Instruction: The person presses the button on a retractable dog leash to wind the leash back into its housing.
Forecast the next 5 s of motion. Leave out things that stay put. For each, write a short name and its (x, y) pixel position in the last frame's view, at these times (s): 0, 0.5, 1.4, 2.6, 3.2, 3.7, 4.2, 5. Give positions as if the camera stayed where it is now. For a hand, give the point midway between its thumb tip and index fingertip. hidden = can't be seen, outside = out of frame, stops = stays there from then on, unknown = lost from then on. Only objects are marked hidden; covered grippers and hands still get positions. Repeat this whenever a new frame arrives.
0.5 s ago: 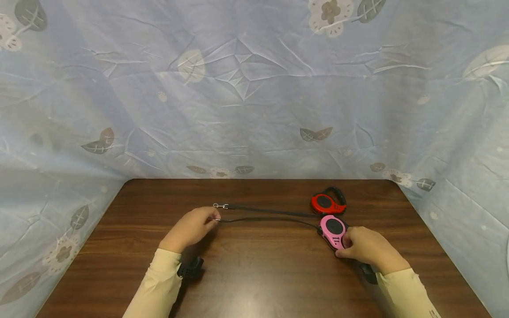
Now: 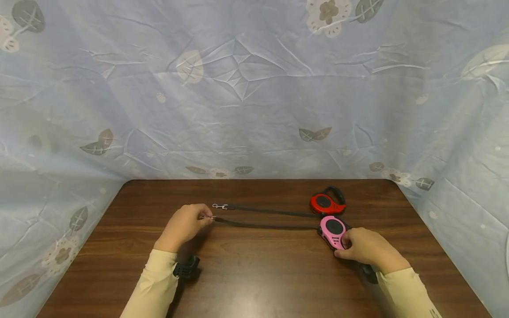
pink retractable dog leash: (334, 232) (335, 231) (335, 224) (341, 178) (346, 177) (347, 178) (348, 178) (353, 176)
left hand: (212, 219) (211, 217) (211, 210) (206, 194) (199, 188) (197, 185) stops
right hand: (340, 252) (342, 250) (342, 237) (346, 198) (348, 196) (348, 197) (349, 197) (353, 195)

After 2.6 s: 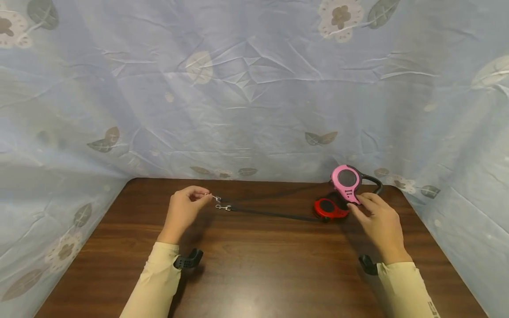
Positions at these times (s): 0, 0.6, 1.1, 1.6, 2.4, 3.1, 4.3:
pink retractable dog leash: (347, 183) (352, 182) (353, 182) (354, 182) (359, 181) (364, 182) (366, 183)
left hand: (211, 194) (204, 189) (202, 185) (202, 185) (202, 185) (202, 185) (206, 186)
right hand: (351, 202) (353, 201) (353, 202) (354, 202) (358, 200) (361, 201) (362, 204)

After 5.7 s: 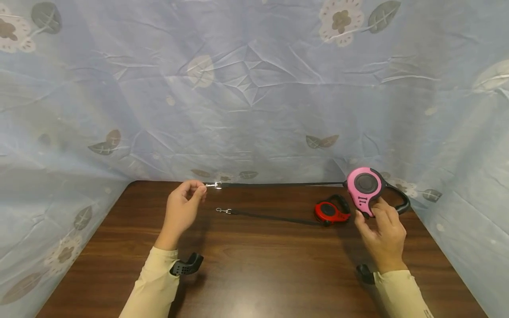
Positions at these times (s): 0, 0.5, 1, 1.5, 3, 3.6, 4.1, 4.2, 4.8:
pink retractable dog leash: (365, 188) (361, 186) (346, 189) (338, 191) (329, 197) (323, 199) (321, 200) (320, 200) (316, 202)
left hand: (205, 188) (206, 188) (211, 191) (212, 192) (219, 196) (223, 198) (228, 201) (229, 201) (234, 204)
right hand: (363, 211) (358, 209) (348, 209) (343, 211) (335, 215) (330, 218) (328, 219) stops

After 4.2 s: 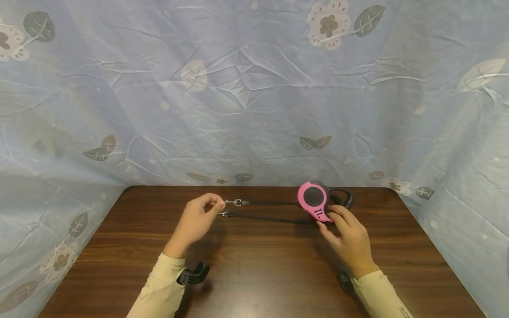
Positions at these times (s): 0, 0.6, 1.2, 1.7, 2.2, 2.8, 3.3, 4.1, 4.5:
pink retractable dog leash: (314, 200) (310, 202) (306, 205) (300, 207) (297, 210) (293, 212) (291, 214) (286, 235) (285, 238)
left hand: (224, 203) (229, 206) (234, 208) (239, 212) (243, 216) (247, 219) (249, 221) (249, 231) (248, 234)
right hand: (322, 219) (320, 221) (315, 223) (311, 225) (307, 227) (304, 230) (301, 231) (293, 246) (294, 255)

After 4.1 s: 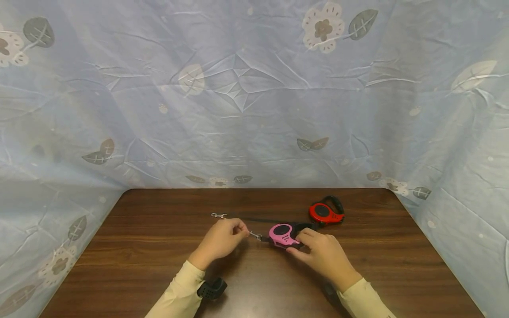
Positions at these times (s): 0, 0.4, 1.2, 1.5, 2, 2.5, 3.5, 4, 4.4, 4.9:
left hand: (247, 233) (247, 235) (243, 244) (243, 244) (238, 220) (225, 209) (215, 217) (214, 220) (214, 224) (212, 211)
right hand: (291, 247) (292, 256) (292, 268) (292, 267) (296, 247) (323, 208) (332, 221) (330, 224) (328, 225) (330, 229)

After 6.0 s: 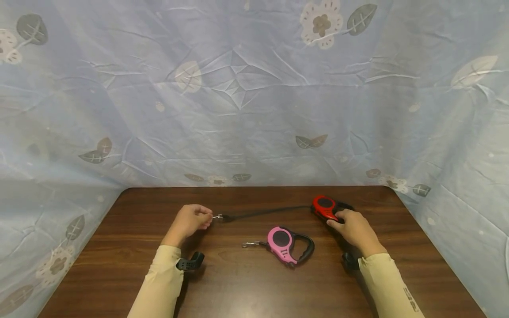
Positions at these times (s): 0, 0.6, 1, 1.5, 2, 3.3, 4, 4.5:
red retractable dog leash: (326, 207) (329, 193) (330, 186) (336, 179) (338, 178) (344, 178) (335, 179) (330, 181)
left hand: (211, 214) (208, 204) (200, 192) (197, 188) (193, 184) (196, 184) (201, 184) (203, 185)
right hand: (329, 221) (331, 208) (332, 204) (337, 199) (341, 197) (345, 199) (336, 196) (334, 199)

